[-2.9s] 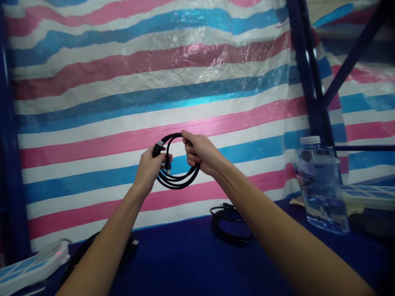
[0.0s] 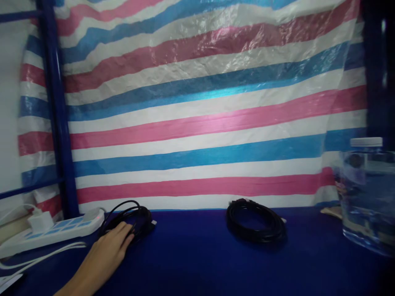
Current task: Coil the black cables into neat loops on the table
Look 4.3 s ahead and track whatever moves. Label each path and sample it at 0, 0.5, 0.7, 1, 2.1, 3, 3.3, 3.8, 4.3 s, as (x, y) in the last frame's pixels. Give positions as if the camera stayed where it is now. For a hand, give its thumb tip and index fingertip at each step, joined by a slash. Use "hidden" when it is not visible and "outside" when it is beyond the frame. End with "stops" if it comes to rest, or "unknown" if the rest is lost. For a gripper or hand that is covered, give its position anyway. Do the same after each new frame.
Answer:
black HDMI cable: (125, 215) (133, 169) (138, 140) (191, 134) (215, 161) (167, 164) (173, 159) (177, 157) (191, 155)

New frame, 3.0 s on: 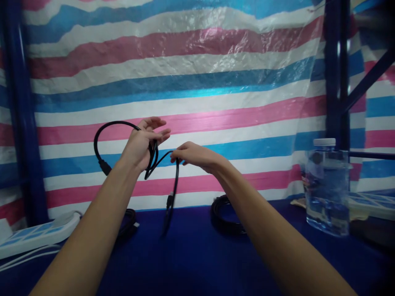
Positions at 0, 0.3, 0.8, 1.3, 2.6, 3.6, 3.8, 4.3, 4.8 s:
black HDMI cable: (151, 160) (157, 155) (162, 154) (177, 152) (157, 147) (159, 165) (152, 161) (150, 153) (161, 175)
left hand: (164, 137)/(161, 120) (176, 138)/(175, 122) (173, 145)/(165, 122) (144, 143)/(145, 141) (144, 117)/(148, 129) (169, 131)/(179, 142) (170, 136)/(176, 141) (185, 142)/(190, 154) unknown
right hand: (170, 156)/(172, 163) (166, 143)/(164, 147) (184, 135)/(184, 142) (182, 118)/(188, 137) (169, 134)/(175, 153) (170, 145)/(172, 150) (173, 149)/(176, 149) (188, 150)/(184, 155) (167, 177)/(154, 180)

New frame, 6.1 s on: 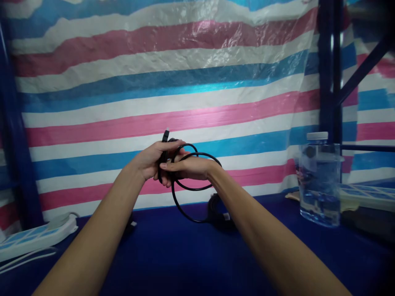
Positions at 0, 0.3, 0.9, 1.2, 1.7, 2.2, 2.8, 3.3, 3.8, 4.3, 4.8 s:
black HDMI cable: (187, 174) (169, 160) (155, 152) (155, 150) (168, 151) (161, 164) (155, 137) (168, 139) (178, 151) (174, 155) (185, 164)
left hand: (182, 144)/(185, 153) (153, 135)/(153, 136) (154, 130)/(149, 135) (159, 135)/(153, 139) (158, 129)/(155, 139) (163, 128)/(162, 146) (172, 134)/(169, 122) (185, 130)/(192, 127) (178, 151)/(176, 142) (166, 135)/(164, 138) (183, 144)/(186, 153)
right hand: (159, 167)/(163, 179) (162, 145)/(162, 153) (174, 161)/(172, 165) (164, 164)/(161, 168) (186, 148)/(183, 144) (171, 154)/(157, 130) (187, 123)/(175, 150) (171, 120)/(173, 135) (181, 146)/(183, 152) (187, 137)/(180, 160) (182, 131)/(177, 142)

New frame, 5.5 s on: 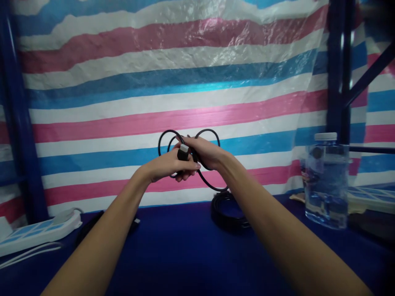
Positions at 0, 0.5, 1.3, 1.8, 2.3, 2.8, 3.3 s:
black HDMI cable: (193, 153) (198, 147) (175, 192) (175, 153) (165, 147) (196, 166) (237, 207)
left hand: (199, 165)/(188, 174) (206, 177)/(194, 176) (181, 164)/(183, 158) (167, 129)/(162, 137) (157, 143)/(157, 145) (182, 162)/(185, 159) (226, 200)/(215, 203)
right hand: (179, 136)/(179, 149) (183, 136)/(199, 138) (181, 169)/(185, 170) (183, 118)/(175, 123) (178, 140)/(174, 126) (203, 159)/(205, 161) (232, 196)/(233, 194)

